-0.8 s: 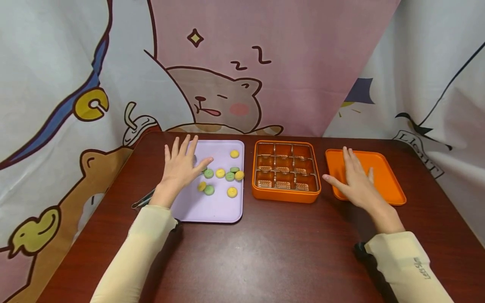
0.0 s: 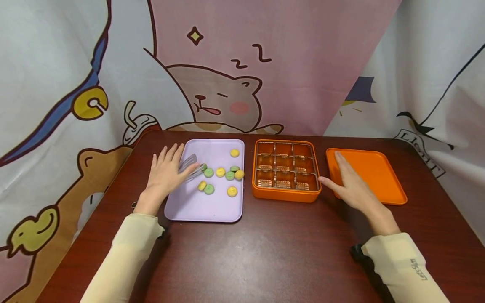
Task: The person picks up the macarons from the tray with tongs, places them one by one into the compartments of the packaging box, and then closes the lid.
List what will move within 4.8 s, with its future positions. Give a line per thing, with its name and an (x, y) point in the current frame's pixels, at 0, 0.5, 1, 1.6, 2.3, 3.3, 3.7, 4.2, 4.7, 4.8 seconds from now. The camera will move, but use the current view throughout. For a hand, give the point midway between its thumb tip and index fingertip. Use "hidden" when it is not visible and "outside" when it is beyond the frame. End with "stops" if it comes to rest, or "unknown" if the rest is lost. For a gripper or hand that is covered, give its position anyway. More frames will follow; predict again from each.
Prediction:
metal tongs: (173, 177) (173, 177) (173, 177) (173, 177) (173, 177) (169, 179) (166, 180) (164, 185) (164, 191) (164, 191)

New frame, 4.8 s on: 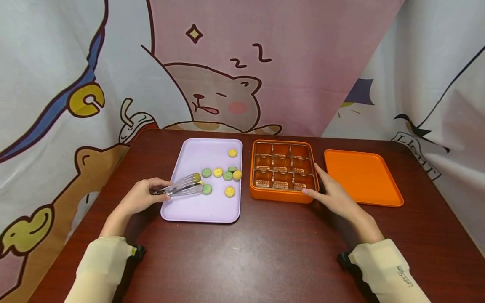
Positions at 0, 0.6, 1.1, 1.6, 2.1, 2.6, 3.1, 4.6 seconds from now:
metal tongs: (161, 191) (160, 191) (160, 188) (162, 185) (170, 182) (178, 179) (188, 176) (229, 172)
yellow macaron: (199, 184) (197, 182) (196, 175) (199, 170) (205, 168) (213, 165) (223, 164) (264, 160)
left hand: (176, 192) (175, 193) (175, 189) (178, 185) (184, 182) (193, 179) (202, 177) (242, 172)

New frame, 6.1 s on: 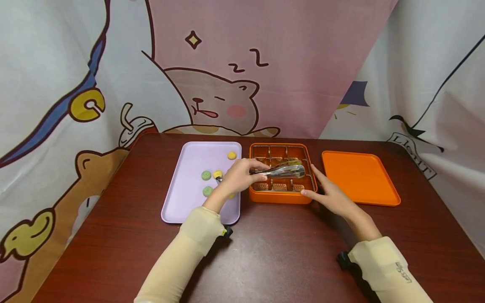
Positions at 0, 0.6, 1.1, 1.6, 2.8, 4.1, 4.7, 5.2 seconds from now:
metal tongs: (262, 174) (268, 176) (267, 176) (267, 176) (250, 174) (210, 175) (193, 181) (184, 186)
yellow macaron: (297, 165) (303, 170) (300, 189) stops
left hand: (275, 173) (282, 176) (282, 177) (280, 175) (260, 174) (222, 176) (205, 181) (196, 186)

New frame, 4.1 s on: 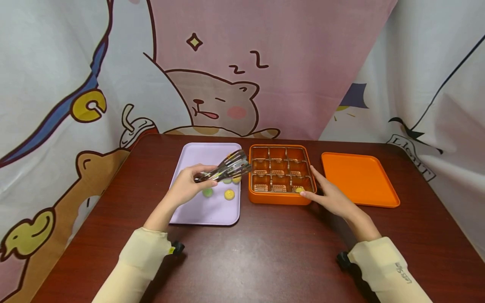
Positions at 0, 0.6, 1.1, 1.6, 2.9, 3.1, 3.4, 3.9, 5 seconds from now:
metal tongs: (210, 176) (193, 181) (184, 187) (178, 193) (177, 201) (177, 200) (177, 200) (179, 196) (191, 189)
green macaron: (208, 192) (208, 192) (208, 192) (208, 192) (208, 192) (207, 190) (208, 189) (210, 183) (220, 176)
left hand: (222, 177) (205, 181) (196, 187) (191, 192) (190, 200) (190, 200) (190, 200) (191, 195) (201, 189)

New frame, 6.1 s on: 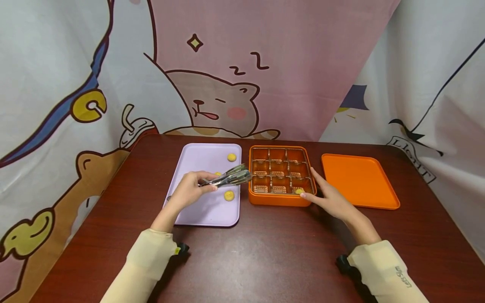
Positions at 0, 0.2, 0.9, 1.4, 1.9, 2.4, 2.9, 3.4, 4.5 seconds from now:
metal tongs: (211, 183) (214, 182) (229, 182) (237, 183) (242, 185) (242, 185) (236, 184) (220, 185) (203, 192)
green macaron: (242, 173) (246, 172) (261, 171) (269, 173) (273, 175) (276, 185) (279, 190) stops
left hand: (223, 183) (227, 183) (241, 182) (250, 183) (255, 184) (255, 185) (249, 183) (234, 184) (216, 192)

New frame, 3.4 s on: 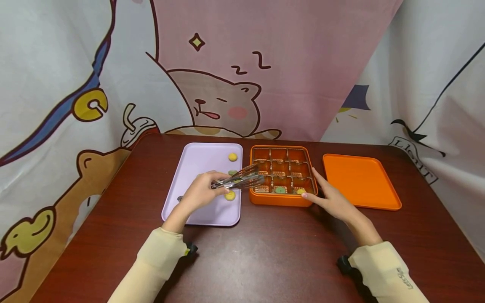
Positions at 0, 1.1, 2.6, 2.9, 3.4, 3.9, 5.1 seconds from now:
metal tongs: (221, 184) (204, 192) (199, 200) (199, 200) (199, 198) (201, 194) (211, 186)
yellow macaron: (230, 195) (230, 195) (230, 195) (230, 193) (231, 190) (234, 185) (244, 174)
left hand: (235, 184) (217, 192) (212, 200) (212, 201) (212, 198) (215, 193) (224, 185)

